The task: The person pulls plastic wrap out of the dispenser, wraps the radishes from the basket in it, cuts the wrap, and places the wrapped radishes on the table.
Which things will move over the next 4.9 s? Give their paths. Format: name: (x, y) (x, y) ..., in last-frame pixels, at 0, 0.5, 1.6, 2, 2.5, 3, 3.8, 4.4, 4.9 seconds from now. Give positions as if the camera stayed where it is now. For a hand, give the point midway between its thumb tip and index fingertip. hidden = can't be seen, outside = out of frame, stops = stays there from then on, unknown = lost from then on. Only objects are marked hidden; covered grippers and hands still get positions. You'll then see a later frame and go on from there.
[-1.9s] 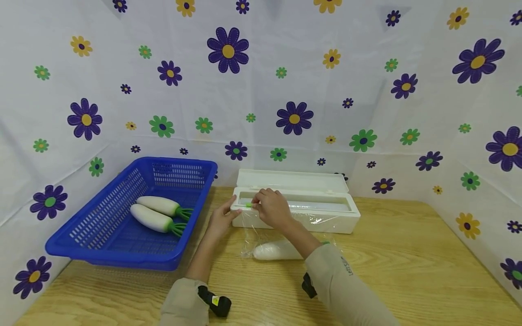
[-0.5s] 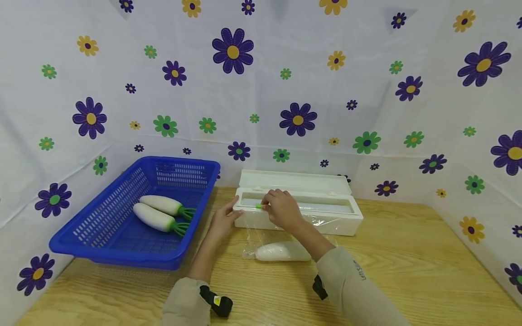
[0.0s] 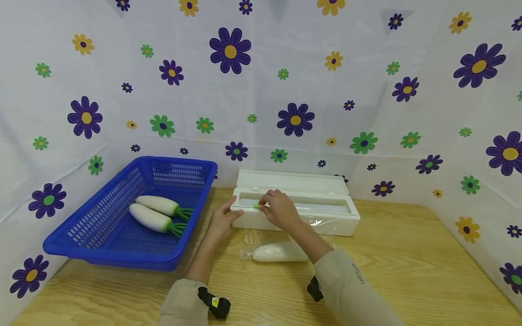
green slide cutter: (256, 206) (255, 205) (241, 205) (242, 205) (242, 205) (241, 205) (249, 206) (256, 207) (259, 206)
right hand: (262, 206) (259, 205) (246, 200) (245, 198) (243, 203) (244, 200) (253, 204) (259, 205) (261, 205)

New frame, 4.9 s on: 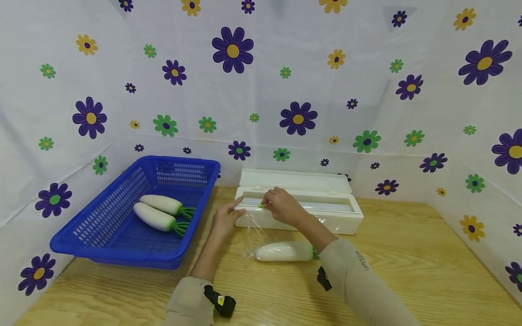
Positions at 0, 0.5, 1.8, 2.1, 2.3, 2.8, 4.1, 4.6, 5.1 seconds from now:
green slide cutter: (262, 206) (296, 208) (355, 212) stops
clear plastic wrap sheet: (285, 237) (285, 237) (285, 237) (285, 237) (285, 237) (302, 243) (303, 241) (306, 242) (306, 246)
left hand: (245, 201) (244, 200) (244, 201) (243, 200) (236, 198) (273, 250) (268, 236) stops
right hand: (264, 204) (297, 207) (356, 211) (357, 212) (356, 212) (322, 245) (322, 240) (325, 242) (329, 244)

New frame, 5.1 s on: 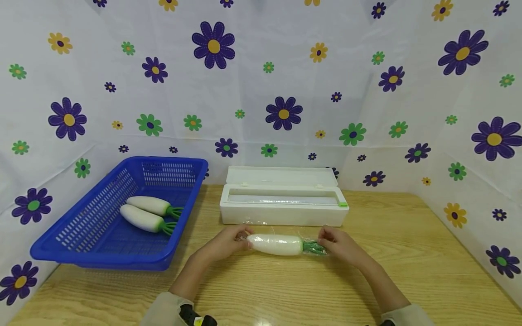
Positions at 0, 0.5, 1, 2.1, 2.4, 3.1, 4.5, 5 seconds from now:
left hand: (256, 235) (254, 240) (254, 231) (251, 242) (251, 240) (247, 242) (253, 241) (250, 249)

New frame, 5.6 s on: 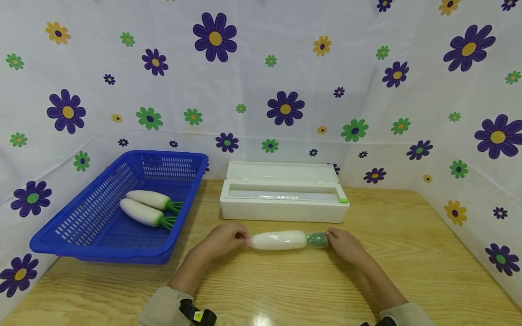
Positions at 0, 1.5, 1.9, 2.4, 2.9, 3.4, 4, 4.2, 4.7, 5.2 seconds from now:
left hand: (251, 242) (249, 243) (248, 240) (249, 233) (249, 236) (250, 239) (251, 230) (250, 229) (249, 236) (261, 243)

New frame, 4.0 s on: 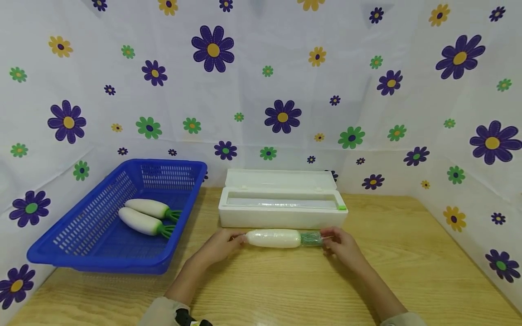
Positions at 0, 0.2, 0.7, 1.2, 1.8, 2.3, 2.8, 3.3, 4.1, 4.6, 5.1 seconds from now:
white radish with green top: (280, 238) (279, 238) (280, 243) (285, 249) (297, 266) (346, 262) (399, 247) (406, 246) (412, 247) (428, 248) (428, 248)
clear plastic wrap sheet: (282, 238) (281, 238) (283, 243) (285, 249) (298, 266) (346, 263) (400, 249) (407, 248) (413, 249) (428, 250) (428, 250)
left hand: (250, 237) (249, 237) (248, 243) (260, 250) (290, 259) (341, 256) (392, 248) (407, 257) (398, 251) (330, 202) (246, 190)
right hand: (322, 234) (321, 236) (322, 236) (324, 231) (313, 259) (354, 252) (402, 240) (408, 237) (410, 228) (380, 213) (348, 204)

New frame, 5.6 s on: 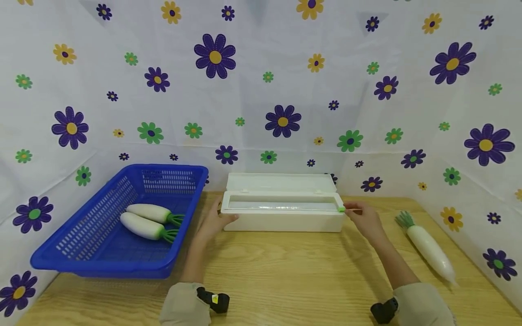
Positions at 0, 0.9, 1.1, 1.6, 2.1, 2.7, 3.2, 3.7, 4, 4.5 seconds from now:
green slide cutter: (342, 209) (338, 210) (337, 210) (336, 209) (301, 208) (276, 208) (248, 208) (231, 208) (226, 209) (225, 208)
right hand: (345, 204) (340, 206) (340, 207) (338, 207) (304, 207) (278, 207) (252, 206) (237, 206) (232, 205) (265, 201)

